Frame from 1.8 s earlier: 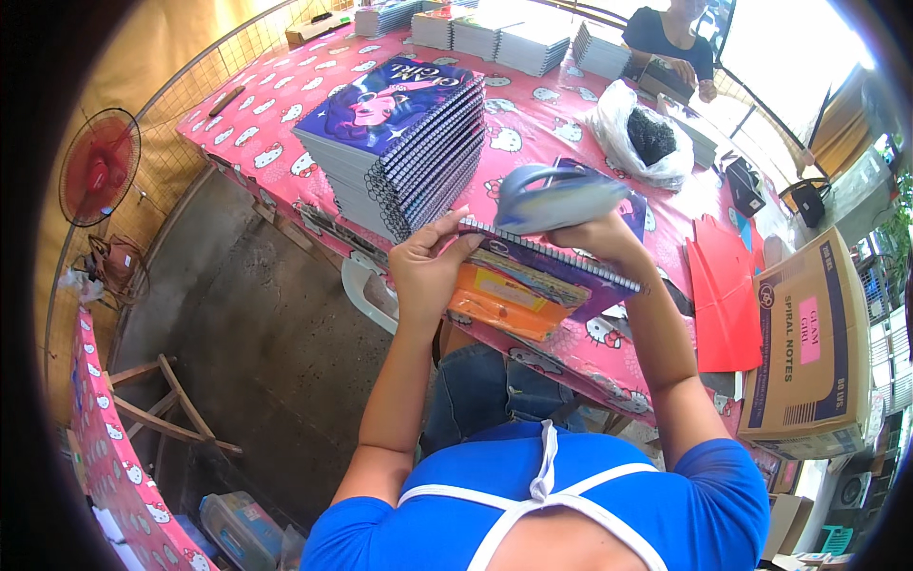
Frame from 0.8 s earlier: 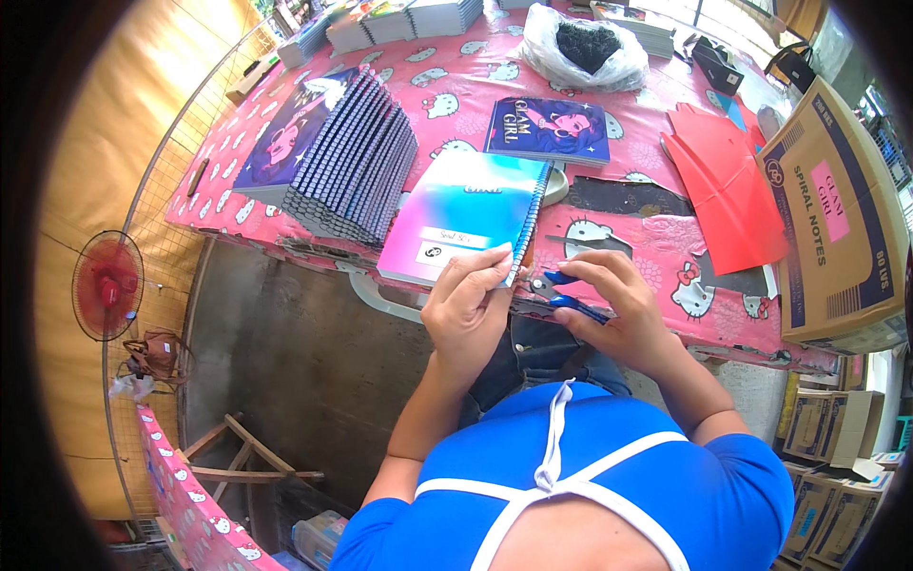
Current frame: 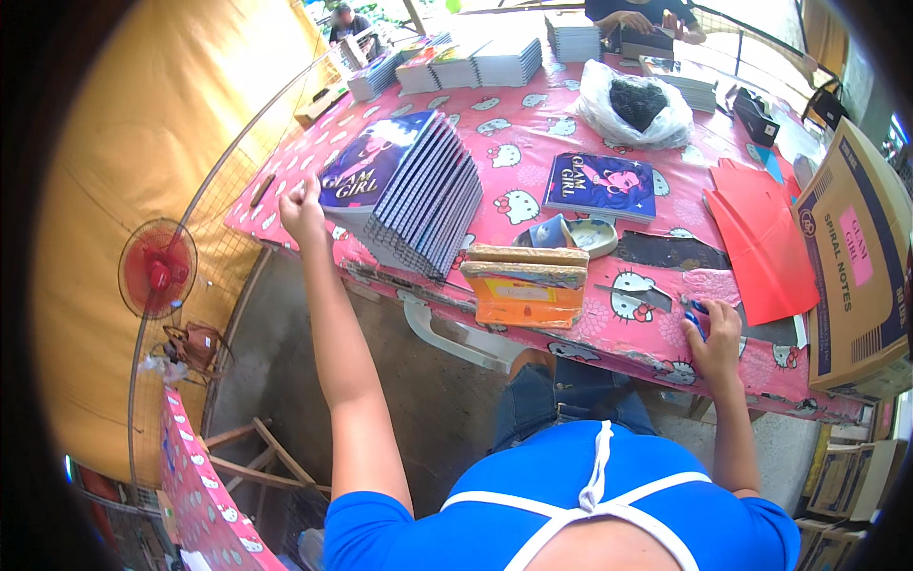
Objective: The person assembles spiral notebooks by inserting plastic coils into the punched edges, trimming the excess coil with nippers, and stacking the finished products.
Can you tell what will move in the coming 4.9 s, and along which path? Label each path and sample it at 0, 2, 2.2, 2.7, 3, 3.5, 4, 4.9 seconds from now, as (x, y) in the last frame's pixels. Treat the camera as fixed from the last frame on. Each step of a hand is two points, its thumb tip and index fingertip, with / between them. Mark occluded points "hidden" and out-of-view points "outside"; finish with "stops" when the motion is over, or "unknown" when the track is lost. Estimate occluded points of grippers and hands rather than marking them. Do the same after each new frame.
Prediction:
blue-handled nippers: (690, 313) (713, 321) stops
left hand: (310, 177)/(302, 194) (493, 343)/(487, 341) (613, 354)/(609, 352) (670, 333)/(665, 328) (671, 332)/(666, 329) (671, 329)/(667, 329) (669, 315)/(665, 318) (692, 293)/(688, 296)
right hand: (688, 324)/(706, 300) (569, 463)/(573, 460) (546, 420)/(549, 419) (579, 430)/(581, 425) (584, 434)/(587, 429) (583, 438)/(586, 432) (578, 437)/(580, 431) (561, 435)/(561, 433)

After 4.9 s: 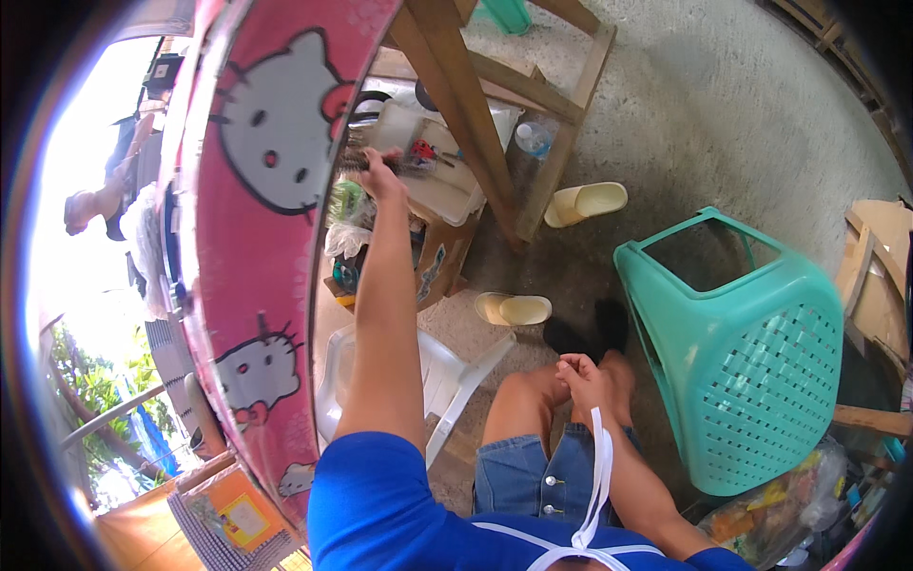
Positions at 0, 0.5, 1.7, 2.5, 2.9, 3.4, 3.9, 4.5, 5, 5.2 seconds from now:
purple Glam Girl notebook: (189, 337) (189, 337) (189, 337) (189, 337) (189, 337) (189, 337) (189, 337) (189, 337) (189, 336) (163, 337)
bunch of black spiral coils: (377, 161) hidden (187, 82) (191, 128) (149, 162) (193, 119) (192, 149) (170, 125) (160, 142) (160, 142)
left hand: (366, 145)/(378, 147) (573, 422)/(561, 367) (388, 485)/(392, 461) unknown
right hand: (559, 362)/(558, 357) (564, 395)/(559, 403) (244, 69)/(237, 47) (190, 78)/(205, 73) (207, 212)/(206, 174) (197, 58)/(219, 34) (240, 167)/(242, 121) (198, 126)/(202, 97) (206, 295)/(198, 249) (174, 259)/(158, 244)

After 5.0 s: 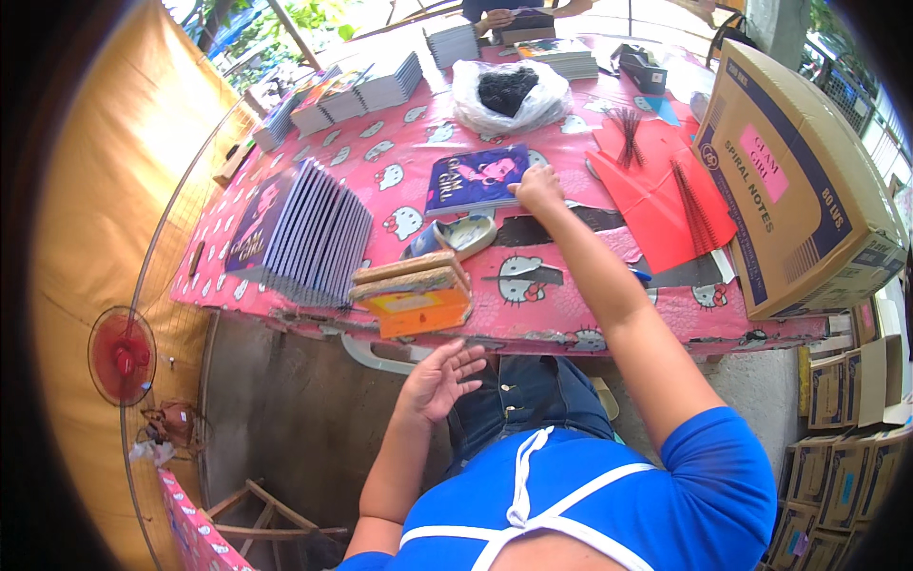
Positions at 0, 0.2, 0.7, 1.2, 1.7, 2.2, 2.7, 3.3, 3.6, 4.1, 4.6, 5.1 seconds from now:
purple Glam Girl notebook: (479, 178) (490, 169) (420, 233) (416, 281) (433, 265) (424, 268) (406, 268) (407, 270) stops
single black spiral coil: hidden hidden hidden hidden hidden (688, 206) (565, 208) (522, 220) (513, 230) (525, 235) (515, 252) (501, 251)
left hand: (456, 345)/(470, 341) (388, 328)/(387, 304) (368, 257)/(352, 235) (329, 294)/(338, 277) (423, 262)/(386, 222) (446, 257)/(437, 248) (452, 256)/(441, 247) (464, 261)/(445, 254) (465, 257)/(446, 249) (468, 265)/(454, 255) (472, 268)/(455, 255) (469, 273)/(454, 257)
right hand: (510, 188)/(538, 169) (548, 171)/(556, 151) (494, 276)/(486, 244) (520, 281)/(516, 236) (705, 229)/(715, 229) (687, 187)/(696, 189) (568, 208)/(557, 192) (516, 236)/(512, 221) (515, 250)/(508, 229) (518, 249)/(495, 236) (515, 258)/(500, 248) (490, 262)/(492, 246)

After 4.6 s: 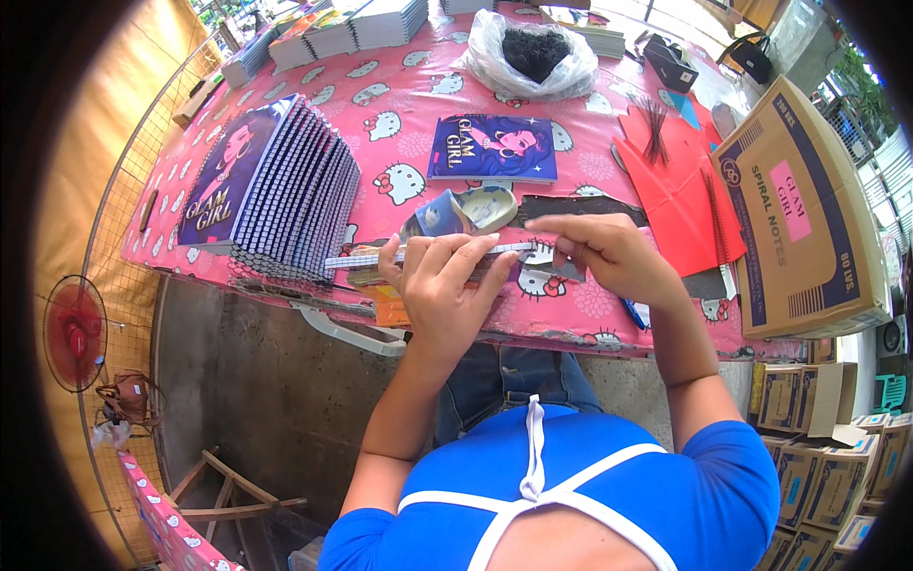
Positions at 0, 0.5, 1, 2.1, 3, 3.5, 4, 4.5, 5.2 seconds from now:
blue and white rubber slipper: (461, 213) (461, 213) (461, 213) (456, 204) (494, 165) (488, 154) (440, 214) stops
purple Glam Girl notebook: (431, 263) (429, 262) (429, 254) (435, 259) (434, 255) (432, 258) (418, 251) (426, 254) (414, 255)
single black spiral coil: (562, 248) (553, 249) (556, 245) (580, 256) (546, 236) (528, 231) (426, 237) (445, 234) (442, 237)
left hand: (510, 260)/(492, 243) (503, 264)/(490, 245) (519, 263)/(517, 238) (501, 261)/(482, 232) (437, 256)/(405, 240) (423, 252)/(381, 243) (433, 247)/(393, 247) (436, 250)/(394, 248) (438, 253)/(395, 249)
right hand: (561, 256)/(546, 242) (537, 259)/(542, 240) (539, 255)/(540, 233) (501, 229)/(483, 199) (502, 202)/(484, 171) (503, 191)/(492, 165) (426, 239)/(428, 131) (472, 238)/(464, 215) (454, 238)/(455, 227)

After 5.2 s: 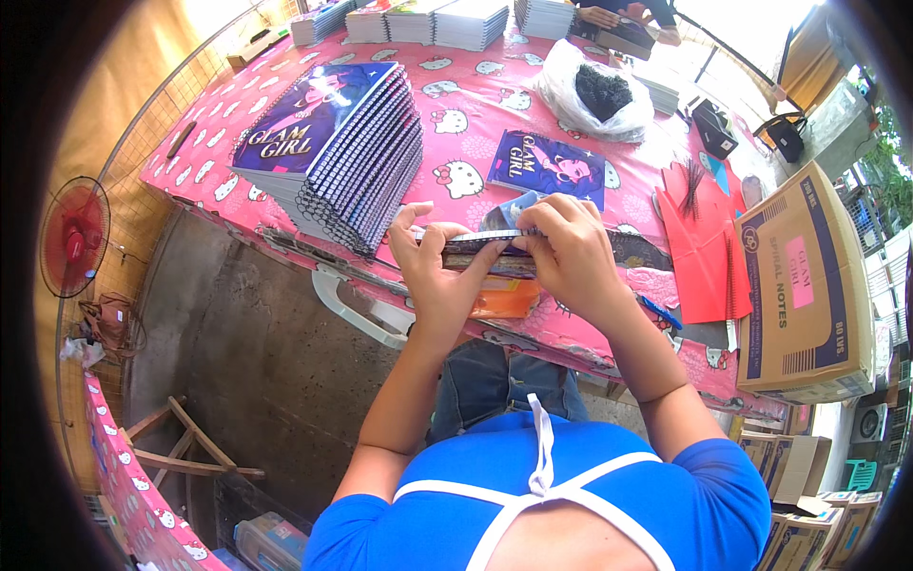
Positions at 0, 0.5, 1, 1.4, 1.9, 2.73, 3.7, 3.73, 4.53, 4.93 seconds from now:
blue and white rubber slipper: (514, 213) (514, 213) (577, 210) (580, 187) (485, 188) (516, 213) stops
blue-handled nippers: (656, 310) (656, 310) hidden hidden hidden (588, 328) (608, 304) stops
purple Glam Girl notebook: (485, 243) (501, 258) (514, 258) (515, 257) (500, 253) (482, 232) (478, 218) (479, 179) (313, 110) (313, 110)
purple Glam Girl notebook: (548, 168) (548, 168) (548, 168) (548, 168) (548, 168) (548, 168) (548, 168) (548, 168) (548, 168) (570, 147)
single black spiral coil: (511, 234) (573, 262) (580, 262) (555, 242) (518, 236) (539, 251) hidden hidden (353, 116) (353, 116)
left hand: (501, 249)/(462, 234) (491, 264)/(455, 242) (504, 260)/(477, 237) (482, 247)/(447, 214) (426, 236)/(411, 209) (525, 304)/(516, 296) (499, 268)/(489, 240) (428, 250)/(401, 217) (170, 239)/(178, 214) (464, 184)/(426, 142)
right hand: (524, 237)/(528, 228) (575, 205)/(559, 178) (561, 238)/(544, 183) (541, 223)/(525, 190) (499, 217)/(477, 179) (603, 345)/(609, 310) (523, 239)/(493, 203) (531, 186)/(510, 146) (552, 116)/(568, 106) (605, 176)/(626, 165)

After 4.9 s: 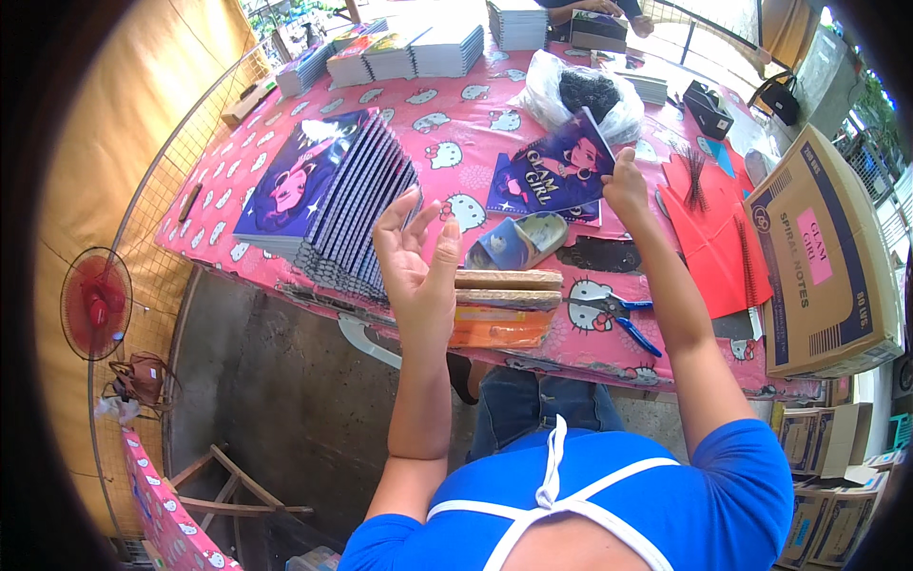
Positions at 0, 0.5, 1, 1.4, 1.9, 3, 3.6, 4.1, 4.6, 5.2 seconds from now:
purple Glam Girl notebook: (553, 170) (538, 236) (486, 284) (476, 285) (474, 278) (473, 281) (506, 283) (491, 284) (489, 287) (477, 295)
single black spiral coil: hidden hidden hidden hidden hidden hidden (737, 241) (615, 264) (611, 274) (605, 288)
left hand: (453, 232)/(409, 197) (449, 250)/(426, 219) (412, 264)/(393, 245) (405, 256)/(390, 238) (417, 252)/(400, 238) (390, 243)/(402, 242) (541, 270)/(503, 216) (560, 283)/(554, 270) (559, 285)/(549, 262) (550, 302)/(547, 283)
right hand: (601, 184)/(620, 169) (562, 293)/(566, 253) (545, 312)/(543, 291) (540, 315)/(538, 289) (540, 314)/(538, 291) (632, 284)/(640, 260) (745, 216)/(748, 212) (604, 274)/(600, 257) (592, 286)/(593, 268) (574, 265)/(555, 244)

